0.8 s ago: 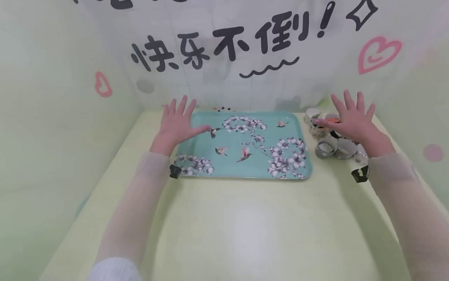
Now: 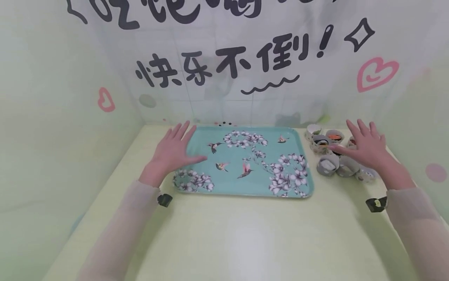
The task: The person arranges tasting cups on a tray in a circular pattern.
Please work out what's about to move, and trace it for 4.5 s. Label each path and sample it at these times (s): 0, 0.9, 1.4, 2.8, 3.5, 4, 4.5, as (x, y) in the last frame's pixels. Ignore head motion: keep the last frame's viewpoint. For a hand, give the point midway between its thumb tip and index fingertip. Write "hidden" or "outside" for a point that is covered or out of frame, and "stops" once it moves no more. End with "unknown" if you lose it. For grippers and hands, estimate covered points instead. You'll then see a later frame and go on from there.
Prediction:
small pink tasting cup with white contents: hidden hidden hidden (381, 163) (381, 164) (388, 158) (391, 153)
left hand: (194, 141) (185, 166) (185, 176) stops
right hand: (332, 132) (341, 140) (348, 145) (379, 161) (379, 164) (389, 156) (392, 146)

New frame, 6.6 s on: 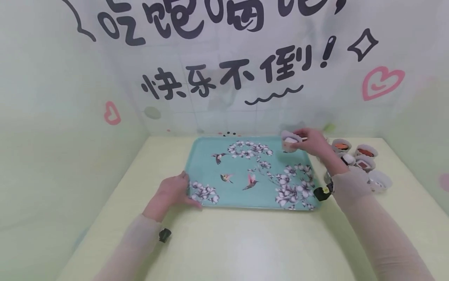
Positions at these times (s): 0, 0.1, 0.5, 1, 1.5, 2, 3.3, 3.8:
small pink tasting cup with white contents: (290, 141) (286, 142) (268, 140) (255, 140) (256, 138) stops
right hand: (284, 139) (279, 140) (262, 138) (251, 137) (251, 136) (254, 134) (315, 147) (347, 156)

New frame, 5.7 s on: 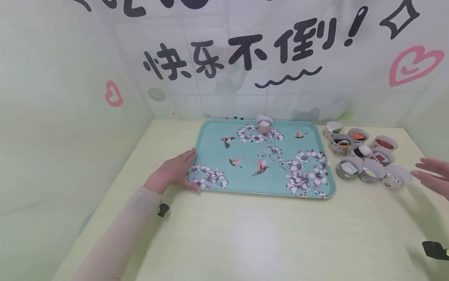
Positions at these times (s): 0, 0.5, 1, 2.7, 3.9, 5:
white patterned tasting cup: (396, 176) (396, 176) (396, 176) (397, 176) (407, 161) (386, 153)

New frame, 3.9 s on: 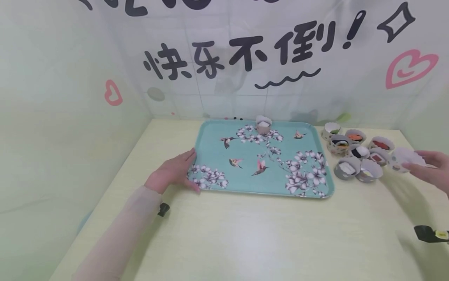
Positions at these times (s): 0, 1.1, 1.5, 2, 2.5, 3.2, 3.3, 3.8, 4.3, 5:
white patterned tasting cup: (405, 160) (384, 151) (381, 151) (371, 150) (358, 145) (338, 140) (336, 139) (323, 136) (312, 134) (299, 131)
right hand: (401, 154) (388, 148) (377, 148) (366, 147) (354, 144) (334, 136) (332, 135) (319, 132) (306, 131) (293, 127)

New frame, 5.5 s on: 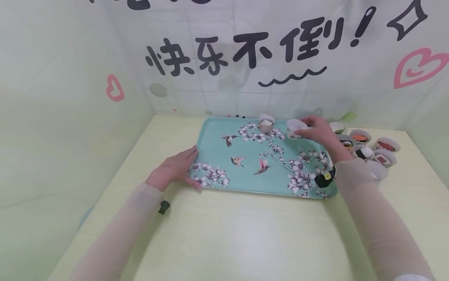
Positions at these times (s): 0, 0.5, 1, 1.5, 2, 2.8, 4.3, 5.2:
white patterned tasting cup: (296, 129) (289, 127) (284, 129) stops
right hand: (291, 126) (283, 124) (280, 126) (279, 126) (280, 126) (285, 127) (299, 138) (319, 147)

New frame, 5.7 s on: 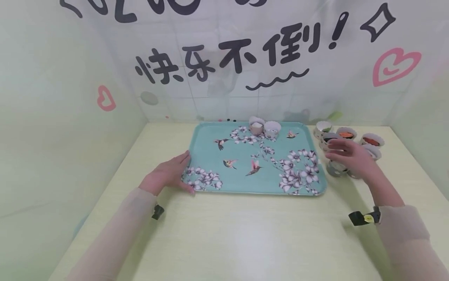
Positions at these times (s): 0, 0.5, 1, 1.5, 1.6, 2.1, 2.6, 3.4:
gray tasting cup with yellow and white contents: (355, 174) (355, 174) (355, 174) (355, 174) (355, 174) (355, 174) (360, 167) (360, 167)
right hand: (320, 148) (342, 150) (357, 158) (366, 161) (366, 162) (365, 166) (361, 167) (357, 166)

